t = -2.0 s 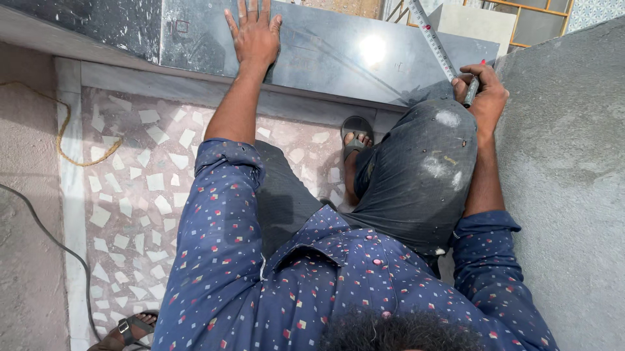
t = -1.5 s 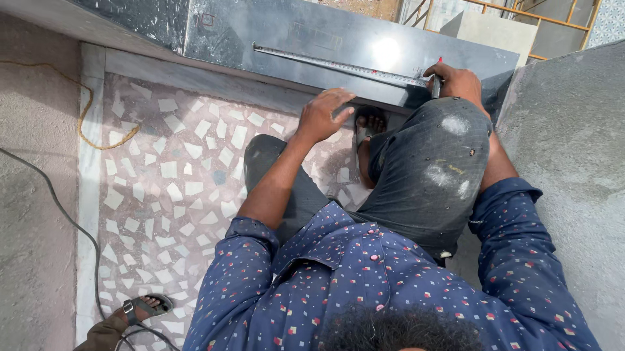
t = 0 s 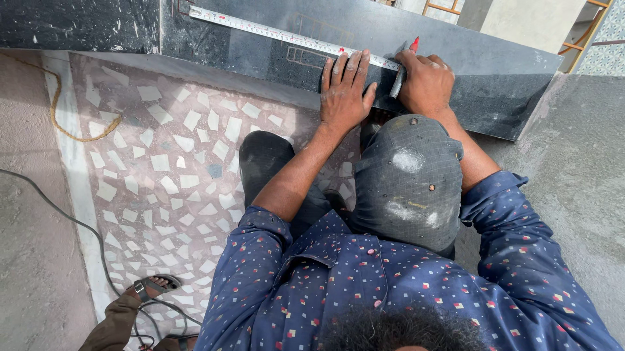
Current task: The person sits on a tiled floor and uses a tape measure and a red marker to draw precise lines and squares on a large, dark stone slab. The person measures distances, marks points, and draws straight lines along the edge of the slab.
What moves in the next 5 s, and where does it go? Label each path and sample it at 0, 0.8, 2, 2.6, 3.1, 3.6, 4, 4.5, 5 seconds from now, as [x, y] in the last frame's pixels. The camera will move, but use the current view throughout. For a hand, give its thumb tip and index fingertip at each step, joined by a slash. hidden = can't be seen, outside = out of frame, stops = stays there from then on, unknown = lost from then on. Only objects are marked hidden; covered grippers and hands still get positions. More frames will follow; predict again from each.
tape measure: [298, 41] [299, 38] [479, 10] [476, 5] [480, 12] [480, 23] [483, 23] [483, 24] [479, 15]
red marker: [402, 71] [403, 71] [511, 67] [513, 65] [512, 65] [505, 65] [509, 61] stops
left hand: [374, 85]/[366, 53] [376, 85]/[367, 51] [270, 141]/[269, 130] [281, 117]/[276, 103] [340, 67]/[314, 18] [333, 64]/[305, 25] [348, 94]/[318, 50] [355, 84]/[319, 40] [328, 65]/[288, 8]
right hand: [404, 67]/[400, 58] [402, 66]/[402, 58] [511, 57]/[516, 48] [513, 55]/[517, 48] [511, 54]/[518, 45] [505, 56]/[513, 46] [507, 55]/[515, 41] [506, 54]/[516, 39] [509, 51]/[519, 36]

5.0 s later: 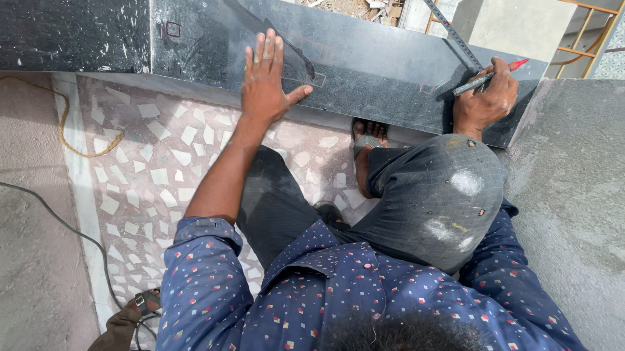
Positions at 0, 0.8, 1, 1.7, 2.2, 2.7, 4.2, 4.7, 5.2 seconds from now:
tape measure: [457, 39] [454, 44] [451, 38] [456, 37] [449, 36] [452, 36] [444, 33] stops
left hand: [311, 88]/[272, 37] [315, 94]/[275, 47] [313, 75]/[269, 25] [324, 95]/[279, 49] [295, 53]/[247, 6] [313, 82]/[266, 31] unknown

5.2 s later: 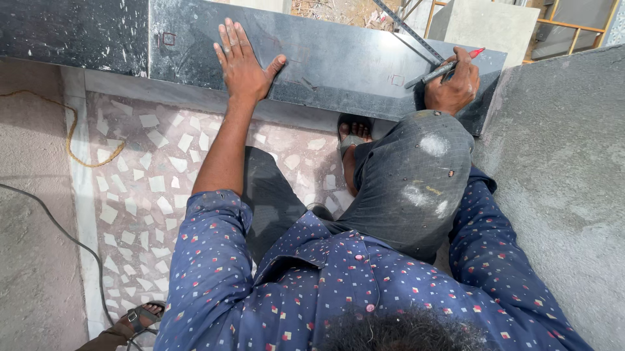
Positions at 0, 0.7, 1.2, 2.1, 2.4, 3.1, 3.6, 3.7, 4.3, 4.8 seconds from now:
tape measure: [414, 35] [412, 31] [417, 35] [397, 27] [393, 28] [397, 22] [398, 27] [394, 24] [397, 29] [391, 27]
left hand: [286, 58]/[235, 23] [295, 38]/[262, 6] [294, 21]/outside outside outside [306, 97]/[275, 72] [256, 46]/[222, 13] [250, 35]/[209, 3] [263, 80]/[200, 38] [252, 30]/outside

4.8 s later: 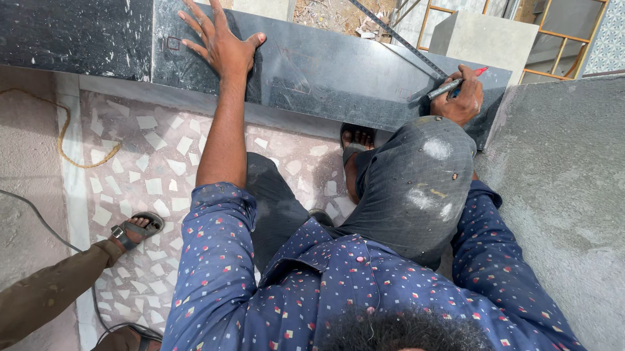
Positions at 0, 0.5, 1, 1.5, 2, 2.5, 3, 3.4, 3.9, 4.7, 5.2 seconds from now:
tape measure: [404, 42] [410, 43] [410, 38] [412, 45] [415, 48] [403, 43] [409, 48] [418, 54] [410, 51] [412, 52] [414, 48]
left hand: [264, 37]/outside [285, 31]/outside [294, 70]/[253, 43] [314, 154]/[315, 152] [314, 142]/[309, 137] [243, 106]/[235, 102] [341, 121]/[322, 71] [324, 73]/[282, 35] [343, 131]/[316, 84] [332, 37]/[303, 2] [356, 119]/[315, 78]

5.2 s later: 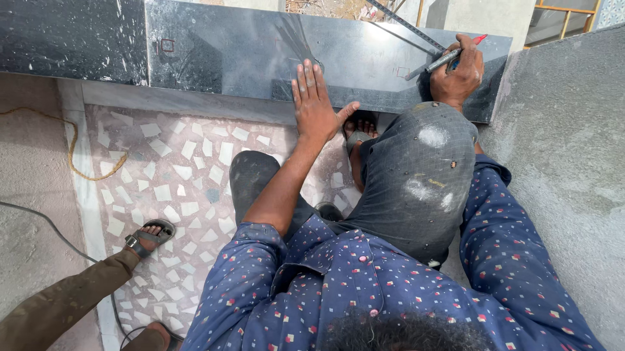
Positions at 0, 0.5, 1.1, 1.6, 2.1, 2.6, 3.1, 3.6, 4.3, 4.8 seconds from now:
tape measure: [410, 28] [407, 23] [394, 14] [410, 14] [391, 20] [393, 13] [399, 15] [398, 16] [402, 23] [394, 21]
left hand: [357, 108]/[312, 70] [321, 92]/[293, 57] [323, 93]/[284, 55] [327, 68]/[282, 29] [318, 63]/[272, 26] [320, 85]/[280, 46] [324, 68]/[281, 34] [325, 51]/[271, 15] [354, 107]/[321, 67] outside

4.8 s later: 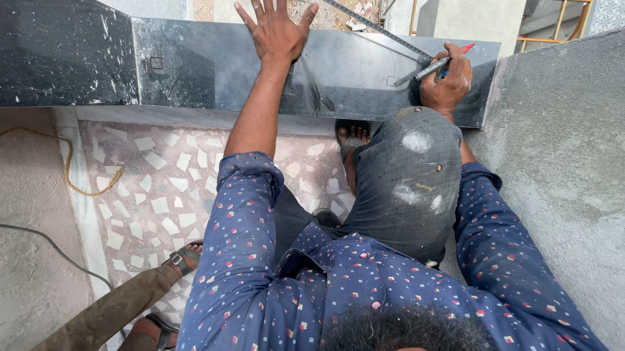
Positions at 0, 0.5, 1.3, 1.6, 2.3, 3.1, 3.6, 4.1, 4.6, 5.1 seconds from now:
tape measure: [383, 32] [395, 43] [379, 28] [364, 28] [356, 19] [383, 35] [289, 68] [282, 65] [286, 65] [281, 65]
red marker: [443, 62] [441, 69] [441, 61] [438, 63] [439, 63] [439, 62] [387, 76] [390, 71] [386, 72] [383, 71]
right hand: [438, 61]/[448, 44] [439, 65]/[448, 50] [437, 62]/[445, 45] [435, 61]/[443, 44] [437, 62]/[446, 46] [433, 62]/[439, 46] [386, 84]/[385, 66] [387, 83]/[384, 65] [385, 80]/[382, 62] [382, 79]/[380, 60]

